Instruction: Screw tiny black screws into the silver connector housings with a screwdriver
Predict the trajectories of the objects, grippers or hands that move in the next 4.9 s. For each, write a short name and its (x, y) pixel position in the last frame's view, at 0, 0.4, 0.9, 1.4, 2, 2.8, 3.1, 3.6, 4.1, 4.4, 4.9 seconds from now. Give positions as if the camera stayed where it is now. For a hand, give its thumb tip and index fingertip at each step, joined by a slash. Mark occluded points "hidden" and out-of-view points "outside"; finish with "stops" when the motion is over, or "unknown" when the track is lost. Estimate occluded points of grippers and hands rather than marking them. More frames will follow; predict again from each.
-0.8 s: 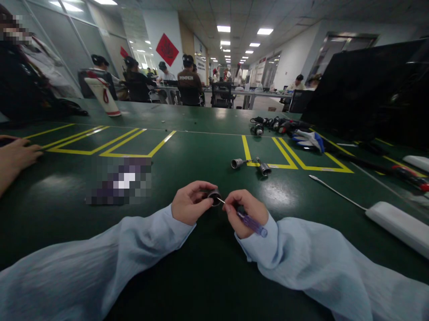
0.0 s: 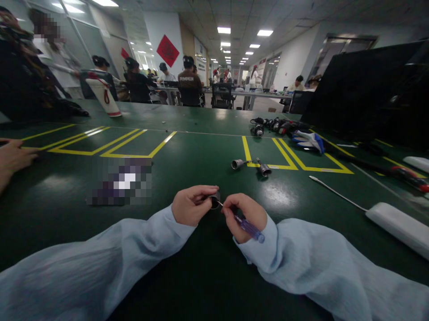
purple-handled screwdriver: (243, 223) (242, 223) (230, 223) (228, 223) (237, 214) (269, 204) (266, 209) (261, 220) (258, 209) stops
silver connector housing: (214, 202) (214, 202) (198, 164) (201, 141) (216, 156) (219, 193) (220, 197) (222, 203) stops
left hand: (212, 200)/(217, 193) (213, 200)/(217, 194) (200, 166)/(198, 157) (202, 147)/(202, 139) (219, 161)/(215, 153) (230, 199)/(221, 197) (229, 202)/(223, 200) (229, 209)/(225, 206) (230, 206)/(224, 206) stops
right hand: (229, 210)/(223, 212) (229, 210)/(224, 212) (215, 218)/(211, 219) (213, 222)/(210, 222) (220, 215)/(215, 215) (258, 198)/(254, 199) (253, 203)/(247, 206) (240, 211)/(233, 219) (244, 204)/(239, 208) stops

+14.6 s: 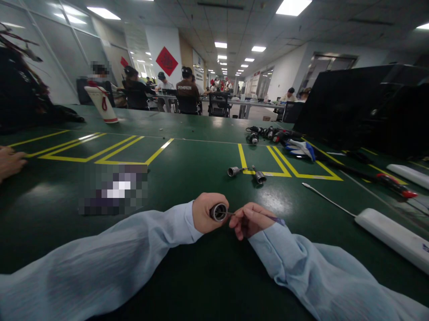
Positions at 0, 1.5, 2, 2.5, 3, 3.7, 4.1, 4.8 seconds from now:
purple-handled screwdriver: (254, 216) (254, 217) (254, 218) (254, 219) (255, 215) (261, 224) (257, 219) (256, 218)
left hand: (228, 217)/(223, 216) (228, 217)/(223, 218) (228, 217)/(224, 218) (228, 218)/(223, 217) (230, 215)/(225, 207) (231, 218)/(229, 213) (231, 219)/(228, 218) (231, 221)/(228, 221)

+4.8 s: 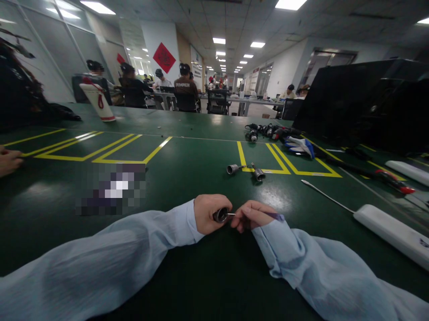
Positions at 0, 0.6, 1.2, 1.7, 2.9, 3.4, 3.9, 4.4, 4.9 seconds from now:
purple-handled screwdriver: (255, 215) (255, 215) (255, 212) (258, 219) (259, 227) (256, 216) (257, 220) (257, 216) (256, 216)
silver connector housing: (221, 215) (218, 210) (218, 209) (219, 206) (220, 213) (219, 215) (223, 221) stops
left hand: (230, 218)/(227, 218) (227, 215)/(225, 214) (230, 217)/(226, 214) (230, 213)/(226, 212) (227, 221)/(230, 219) (226, 223)/(229, 221) (227, 232)/(230, 225) (226, 228)/(227, 221) (224, 227)/(227, 223)
right hand: (242, 208)/(239, 218) (242, 210)/(238, 218) (244, 206)/(239, 215) (245, 212)/(240, 221) (240, 218)/(234, 221) (241, 215)/(236, 217) (240, 218)/(235, 222) (243, 214)/(238, 216) (243, 215)/(237, 216)

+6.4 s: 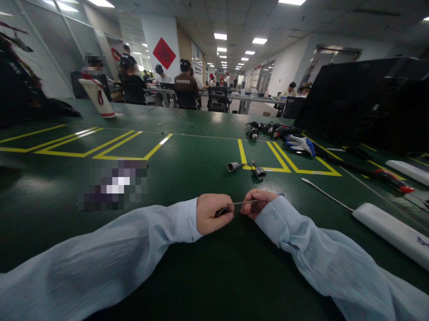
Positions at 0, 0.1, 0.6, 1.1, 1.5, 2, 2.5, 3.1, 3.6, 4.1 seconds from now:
purple-handled screwdriver: (256, 200) (255, 199) (254, 205) (249, 206) (266, 180) (278, 162) (274, 164) (278, 163) (258, 185) (248, 192)
silver connector housing: (223, 211) (223, 212) (227, 216) (238, 206) (256, 180) (268, 164) (264, 163) (266, 164) (262, 165) (262, 165)
silver connector housing: (233, 167) (233, 167) (233, 167) (233, 167) (233, 167) (233, 167) (232, 167) (212, 205) (201, 210) (208, 204)
left hand: (231, 216)/(229, 219) (233, 218)/(230, 219) (240, 237)/(235, 214) (241, 216)/(237, 207) (251, 208)/(242, 176) (236, 173)/(229, 157) (235, 173)/(232, 165) (212, 212)/(218, 203) (208, 218)/(218, 204) (212, 212)/(220, 192)
right hand: (251, 197)/(248, 198) (252, 195)/(249, 198) (235, 209)/(241, 203) (223, 217)/(239, 202) (242, 180)/(256, 176) (266, 164)/(274, 160) (264, 168)/(269, 161) (267, 165)/(276, 160) (245, 186)/(250, 181) (234, 195)/(240, 191)

